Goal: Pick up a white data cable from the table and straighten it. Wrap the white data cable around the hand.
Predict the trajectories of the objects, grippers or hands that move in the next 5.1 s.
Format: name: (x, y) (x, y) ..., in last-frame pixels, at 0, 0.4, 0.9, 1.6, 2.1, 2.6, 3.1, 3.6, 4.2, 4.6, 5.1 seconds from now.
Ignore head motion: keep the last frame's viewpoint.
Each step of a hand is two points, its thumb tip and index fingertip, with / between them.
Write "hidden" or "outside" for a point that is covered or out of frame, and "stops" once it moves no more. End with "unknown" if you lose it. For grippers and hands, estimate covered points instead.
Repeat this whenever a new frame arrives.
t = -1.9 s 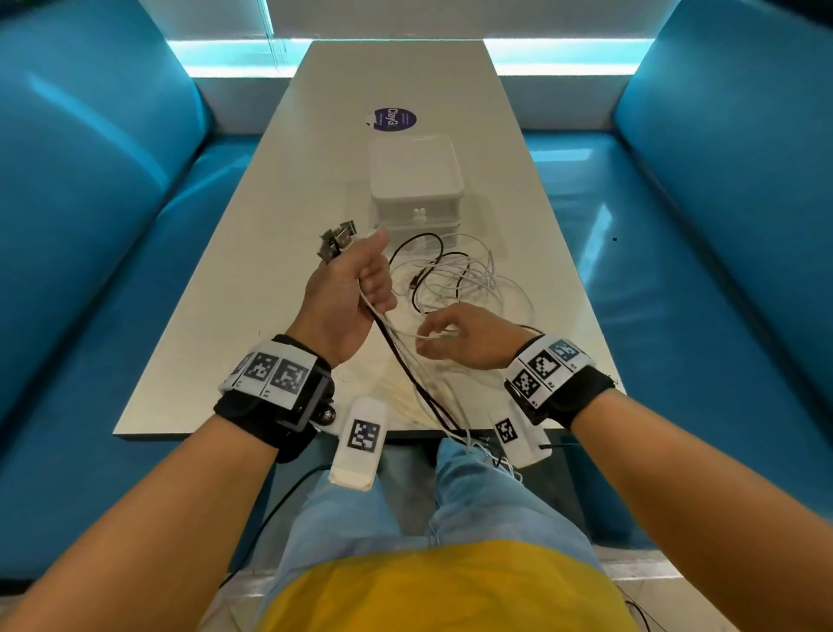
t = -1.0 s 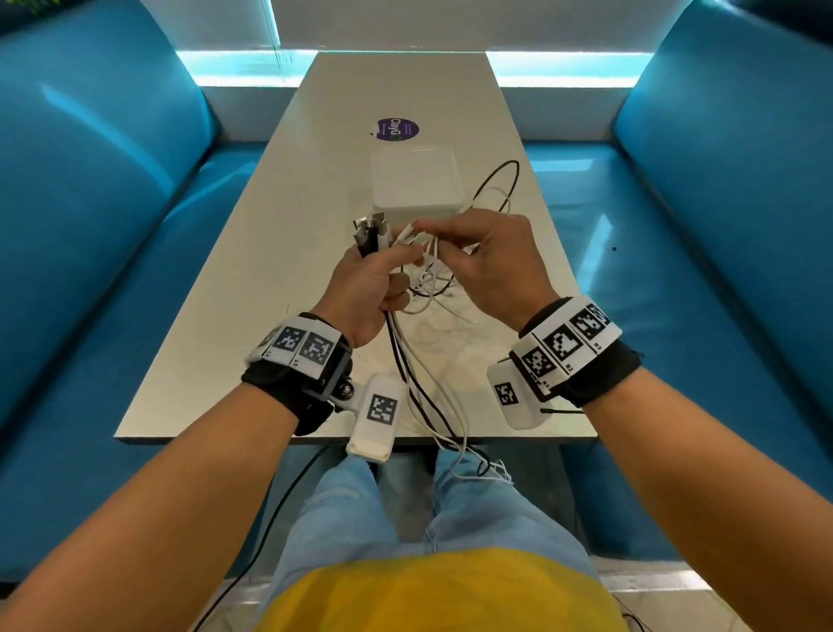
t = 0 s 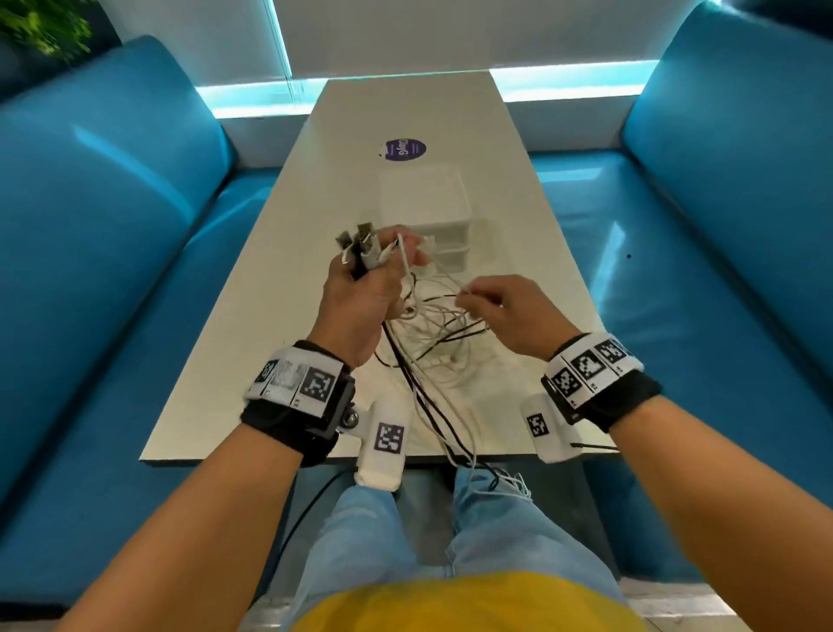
bundle of black and white cables: (389, 332) (364, 328) (404, 366) (389, 354) (388, 341) (399, 377) (386, 371) (557, 364) (643, 424) (679, 443) (696, 437)
white data cable: (429, 280) (398, 242) (448, 256) (259, 264) (240, 244) (536, 193) (256, 273) (739, 384) (753, 595) (792, 530) (714, 523)
black data cable: (449, 332) (449, 332) (449, 332) (453, 340) (467, 333) stops
left hand: (408, 242)/(413, 241) (350, 234)/(357, 234) (450, 292)/(458, 283) (396, 263)/(410, 281) (391, 242)/(408, 261) (452, 312)/(454, 323) (433, 297)/(445, 310) (556, 371)/(552, 379) (734, 364)/(747, 383) (780, 376)/(768, 418) (800, 350)/(786, 400)
right hand: (457, 298)/(457, 307) (480, 311)/(490, 302) (451, 254)/(451, 270) (469, 326)/(479, 328) (457, 261)/(460, 255) (492, 191)/(485, 191) (507, 301)/(498, 272) (610, 317)/(597, 362) (734, 483)/(741, 482) (740, 435)/(717, 449) (631, 453)/(656, 481)

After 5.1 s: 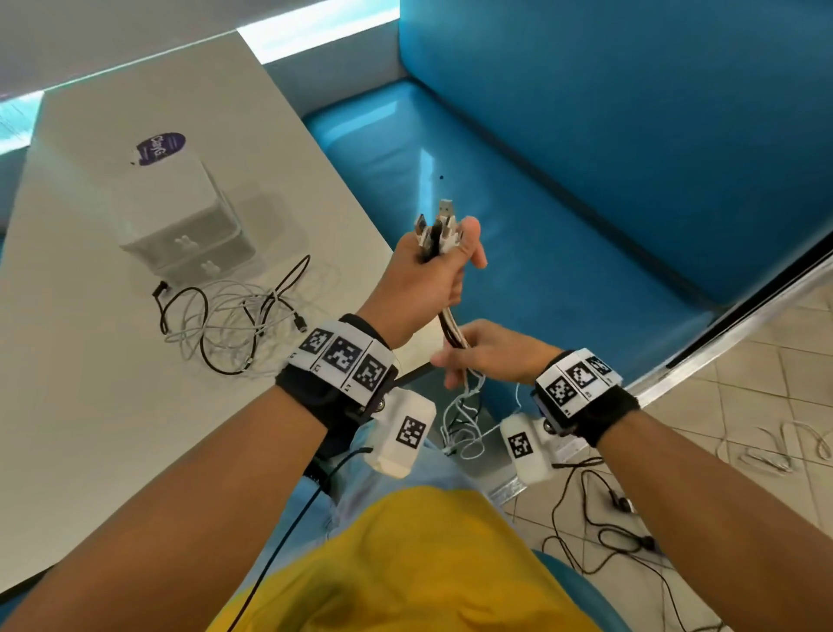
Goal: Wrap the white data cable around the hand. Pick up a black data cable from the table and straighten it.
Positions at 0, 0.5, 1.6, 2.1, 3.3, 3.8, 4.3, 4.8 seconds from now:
bundle of black and white cables: (450, 326) (445, 335) (420, 358) (408, 344) (406, 342) (277, 407) (175, 469) (180, 472)
left hand: (471, 221)/(476, 267) (477, 218)/(438, 262) (438, 262)/(439, 249) (456, 250)/(454, 253) (421, 227)/(379, 260) (297, 330)/(280, 336) (206, 377)/(165, 400) (190, 379)/(142, 418)
right hand: (428, 361)/(453, 373) (480, 435)/(498, 421) (372, 199)/(374, 262) (400, 184)/(377, 230) (479, 349)/(486, 372) (169, 295)/(212, 328) (154, 325)/(183, 350) (324, 305)/(325, 310)

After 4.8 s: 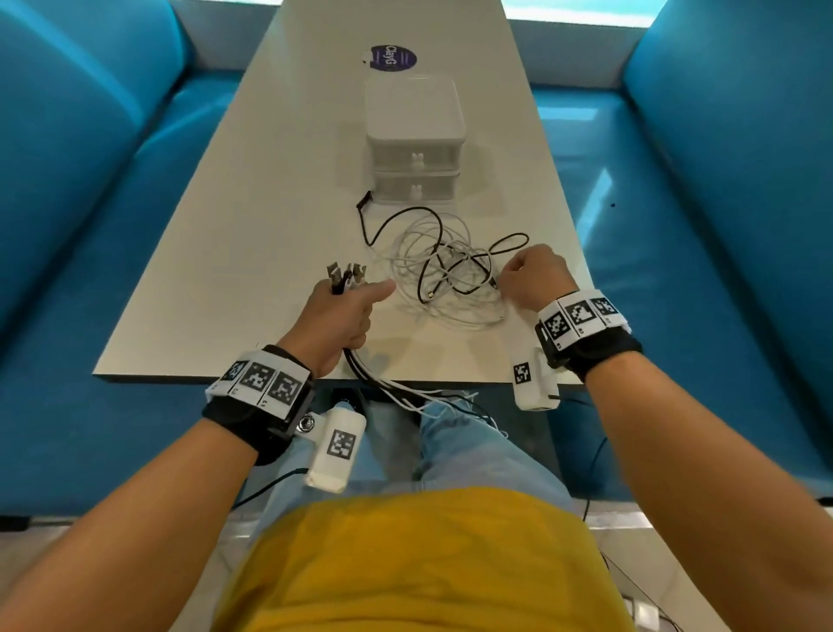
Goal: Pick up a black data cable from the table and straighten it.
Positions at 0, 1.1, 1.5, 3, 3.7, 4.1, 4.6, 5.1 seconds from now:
bundle of black and white cables: (354, 361) (393, 310) (392, 294) (385, 275) (392, 274) (415, 288) (420, 297) (417, 285)
black data cable: (440, 261) (475, 203) (477, 232) (453, 283) (477, 249) (476, 206) (496, 193) (441, 222)
left hand: (392, 285)/(352, 299) (454, 224)/(435, 210) (423, 203)/(420, 181) (400, 139)/(399, 181) (414, 143)/(397, 183) (452, 203)/(457, 199) (465, 239)/(482, 224) (460, 186)/(462, 186)
right hand: (508, 278)/(502, 281) (514, 99)/(513, 83) (500, 133)/(506, 112) (393, 250)/(395, 242) (463, 235)/(484, 261) (472, 165)/(463, 158) (492, 139)/(497, 115) (471, 256)/(471, 270)

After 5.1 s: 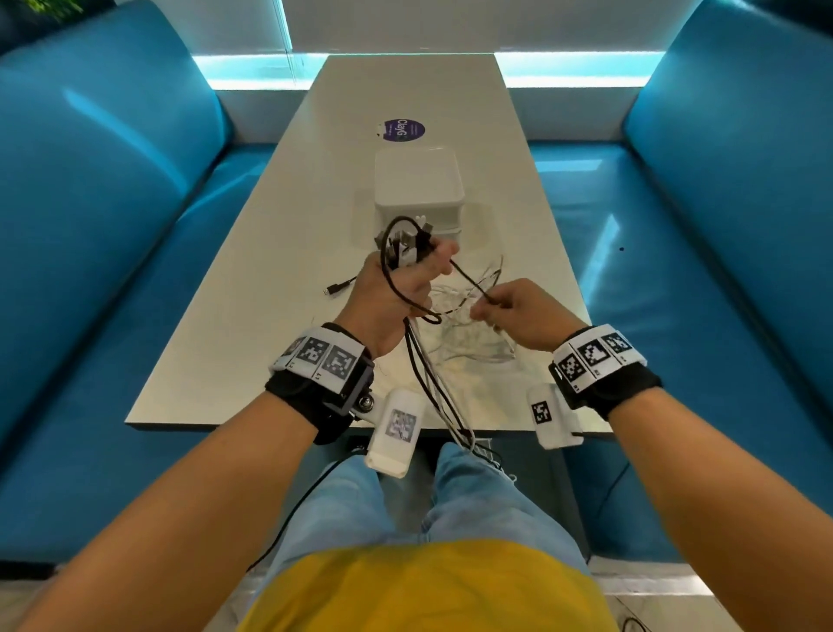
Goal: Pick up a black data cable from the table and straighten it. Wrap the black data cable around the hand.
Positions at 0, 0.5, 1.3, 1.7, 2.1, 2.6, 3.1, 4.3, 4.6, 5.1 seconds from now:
bundle of black and white cables: (414, 339) (420, 347) (393, 362) (392, 352) (391, 366) (395, 363) (393, 366) (535, 352) (631, 384) (678, 405)
black data cable: (436, 280) (470, 266) (525, 236) (437, 313) (500, 301) (493, 333) (507, 186) (636, 385) (671, 443) (714, 522)
left hand: (449, 250)/(452, 250) (465, 268)/(480, 242) (413, 258)/(409, 272) (430, 254)/(424, 262) (429, 273)/(424, 282) (441, 275)/(435, 285) (437, 277)/(428, 286) (628, 266)/(622, 289) (731, 275)/(699, 332) (789, 323)/(787, 356)
right hand: (469, 308)/(470, 321) (502, 202)/(477, 199) (610, 172)/(569, 140) (432, 259)/(415, 255) (458, 203)/(443, 211) (446, 267)/(434, 240) (537, 146)/(529, 156) (668, 389)/(673, 385) (641, 441)/(608, 430) (659, 497)/(633, 481)

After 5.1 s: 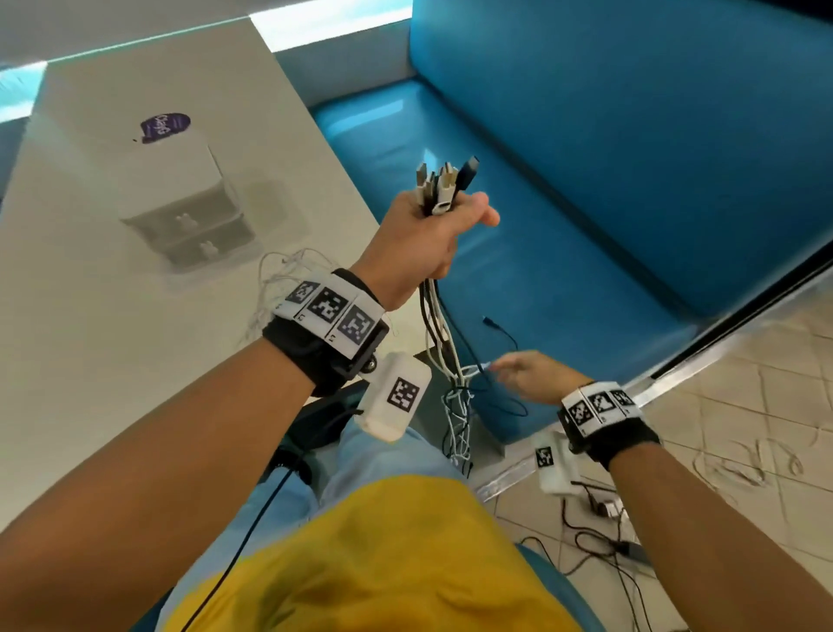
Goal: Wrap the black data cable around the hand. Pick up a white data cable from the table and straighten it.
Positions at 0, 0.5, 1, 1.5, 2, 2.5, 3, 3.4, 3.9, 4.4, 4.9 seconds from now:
bundle of black and white cables: (433, 302) (439, 293) (435, 334) (407, 337) (351, 310) (216, 270) (246, 306) (225, 345) (224, 359) (217, 375) (218, 349)
black data cable: (488, 384) (483, 437) hidden hidden hidden hidden hidden hidden hidden hidden hidden
white data cable: (286, 280) (286, 280) (286, 280) (286, 280) (286, 280) (286, 280) (286, 280) (286, 280) (254, 292) (216, 264) (211, 289)
left hand: (478, 196)/(487, 225) (466, 155)/(479, 214) (485, 213)/(465, 262) (441, 249)/(440, 265) (384, 202)/(381, 224) (102, 152)/(122, 225) (136, 192)/(139, 266) (153, 213)/(149, 280) (254, 285)/(247, 261) (211, 292)/(210, 302) (209, 276)/(212, 249)
right hand: (503, 378)/(484, 375) (495, 465)/(505, 480) (492, 260)/(476, 279) (398, 185)/(383, 230) (348, 128)/(319, 149) (263, 239)/(265, 291) (283, 299)/(287, 324) (324, 319)/(325, 328) (289, 307)/(281, 310) (249, 156)/(226, 155) (201, 263)/(216, 242)

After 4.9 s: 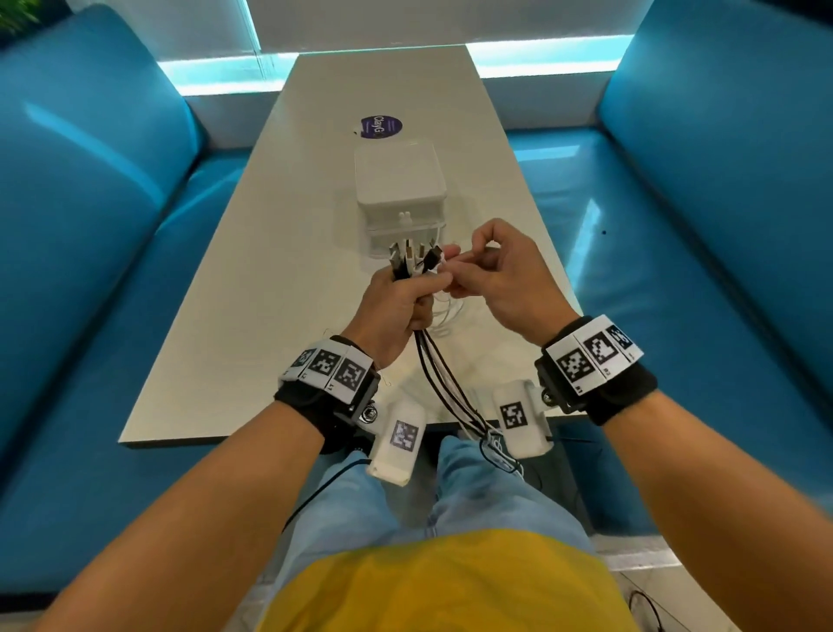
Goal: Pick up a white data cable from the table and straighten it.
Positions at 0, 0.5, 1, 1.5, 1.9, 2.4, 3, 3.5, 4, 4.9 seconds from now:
bundle of black and white cables: (427, 345) (423, 335) (406, 342) (406, 339) (407, 336) (378, 330) (374, 328) (392, 322) (384, 359) (383, 357)
white data cable: (449, 293) (442, 287) (454, 280) (438, 295) (432, 284) (432, 285) (419, 280) (432, 278) (449, 246) (490, 285)
left hand: (446, 280)/(455, 257) (425, 254)/(431, 259) (407, 245)/(410, 254) (405, 249)/(419, 238) (418, 269)/(415, 261) (357, 256)/(362, 244) (358, 222)/(369, 225) (402, 226)/(406, 213) (428, 266)/(421, 262) (414, 262)/(408, 271)
right hand: (447, 268)/(473, 255) (450, 302)/(456, 289) (465, 268)/(467, 268) (433, 277)/(423, 266) (429, 254)/(407, 248) (470, 259)/(467, 276) (410, 248)/(405, 219) (403, 228)/(401, 218) (447, 159)/(455, 131) (469, 168)/(447, 181)

